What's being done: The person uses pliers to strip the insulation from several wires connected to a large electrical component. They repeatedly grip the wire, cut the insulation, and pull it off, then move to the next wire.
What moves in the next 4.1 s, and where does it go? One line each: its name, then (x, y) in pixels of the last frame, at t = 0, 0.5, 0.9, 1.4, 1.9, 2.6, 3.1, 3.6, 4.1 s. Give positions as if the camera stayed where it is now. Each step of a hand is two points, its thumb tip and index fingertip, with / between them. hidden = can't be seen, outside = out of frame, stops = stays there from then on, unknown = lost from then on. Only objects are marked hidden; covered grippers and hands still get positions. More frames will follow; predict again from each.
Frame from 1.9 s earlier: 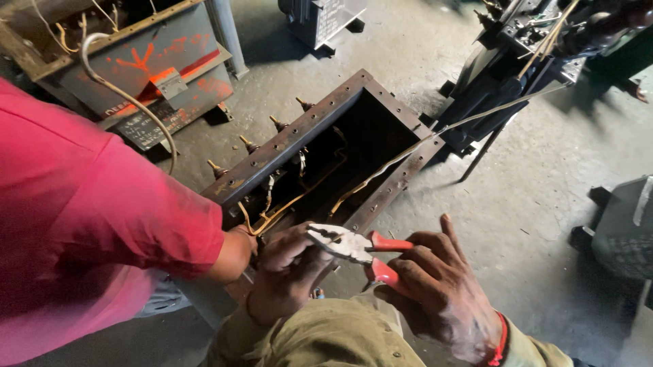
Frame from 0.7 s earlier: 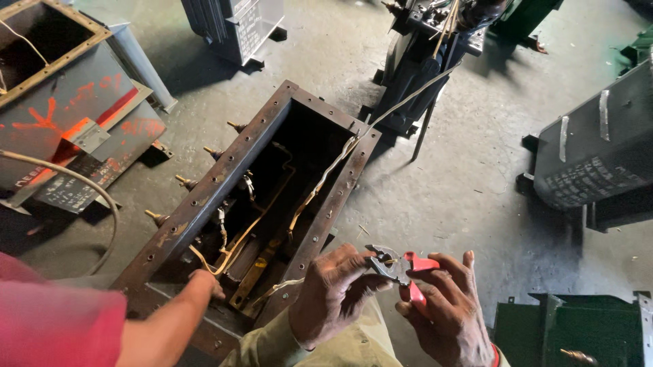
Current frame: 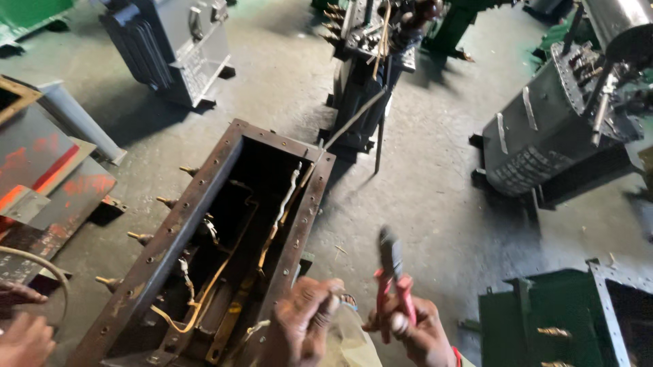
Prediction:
red-handled pliers: (392, 277) (365, 297) (368, 303) (459, 263) (384, 318) (393, 332) (398, 336) (404, 335) (422, 360)
left hand: (334, 295)/(342, 278) (336, 302)/(338, 286) (363, 323)/(349, 298) (353, 323)/(338, 306) (327, 339)/(334, 325) (336, 334)/(336, 317) (352, 340)/(350, 319) (360, 342)/(354, 325) outside/(363, 321)
right hand: (384, 325)/(386, 321) (368, 343)/(373, 323) (374, 329)/(377, 315) (422, 309)/(412, 308) (382, 360)/(380, 350) (383, 346)/(399, 335) (377, 356)/(400, 337) (377, 349)/(402, 336) outside

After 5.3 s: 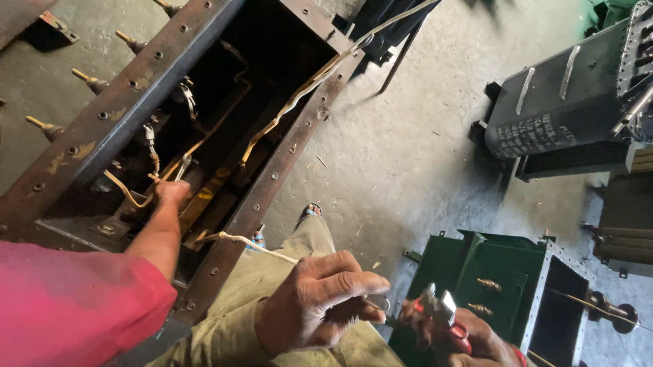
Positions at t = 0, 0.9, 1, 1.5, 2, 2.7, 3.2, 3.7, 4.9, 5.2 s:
red-handled pliers: (446, 323) (412, 328) (413, 327) (419, 334) (428, 338) (423, 334) (423, 336) (426, 337) (408, 323) (416, 326)
left hand: (373, 307)/(389, 282) (355, 311)/(395, 293) (374, 309)/(397, 289) (366, 318)/(396, 298) (361, 317)/(388, 303) (364, 312)/(386, 304) (370, 322)/(376, 307) (369, 327)/(372, 311) (369, 326)/(374, 312) (362, 321)/(373, 308)
right hand: (463, 363)/(435, 343) (405, 338)/(400, 314) (408, 319)/(393, 299) (416, 366)/(401, 339) (434, 364)/(419, 340) (423, 362)/(413, 334) outside/(408, 337) outside/(417, 348) (411, 360)/(394, 340) (416, 362)/(410, 347)

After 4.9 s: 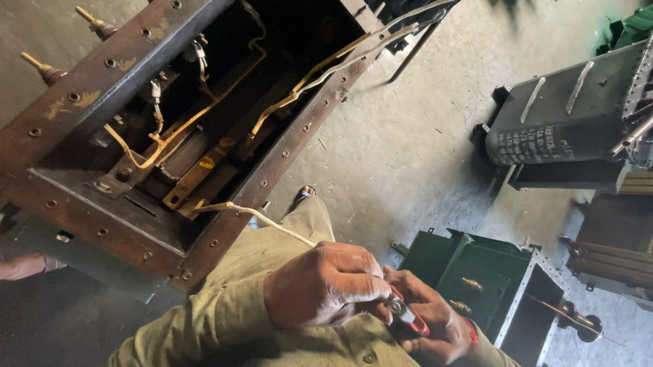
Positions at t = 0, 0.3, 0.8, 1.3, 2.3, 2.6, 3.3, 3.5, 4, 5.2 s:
red-handled pliers: (408, 313) (413, 318) (409, 321) (406, 317) (402, 229) (433, 198) (454, 72) (446, 39) outside outside
paper-wrapped lead wire: (286, 231) (284, 232) (282, 238) (275, 239) (166, 210) (152, 211) (233, 162) hidden hidden hidden
left hand: (376, 311)/(386, 296) (370, 305)/(385, 292) (366, 306)/(384, 291) (376, 310)/(380, 295) (191, 198)/(197, 178) (171, 185)/(147, 168) (396, 101)/(369, 92) (430, 41)/(417, 32) outside outside
right hand: (409, 349)/(392, 329) (410, 352)/(405, 338) (410, 350)/(395, 332) (397, 337)/(373, 302) (400, 265)/(393, 259) (431, 225)/(423, 217) (448, 103)/(442, 100) (443, 67)/(436, 68) outside outside

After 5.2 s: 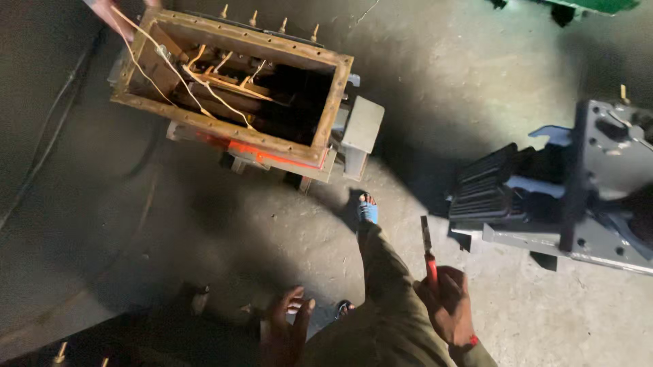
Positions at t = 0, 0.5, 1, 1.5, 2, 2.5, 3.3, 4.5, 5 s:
red-handled pliers: (430, 260) (335, 226) (274, 197) (306, 212) (297, 222) (267, 279) stops
long paper-wrapped lead wire: (217, 98) (217, 98) (217, 98) (217, 98) (217, 98) (217, 98) (217, 98) outside (315, 329)
left hand: (309, 299)/(300, 288) (250, 349)/(242, 336) (207, 333)/(201, 318) (159, 317)/(152, 304) (179, 306)/(173, 288) (236, 304)/(240, 297) (223, 324)/(225, 317) (279, 321)/(290, 310) (281, 314)/(281, 303)
right hand: (418, 286)/(427, 281) (368, 240)/(379, 229) (319, 218)/(328, 195) (349, 224)/(357, 201) (349, 243)/(368, 224) (274, 366)/(294, 347) (272, 346)/(281, 341) (263, 346)/(275, 338) (260, 361)/(270, 355)

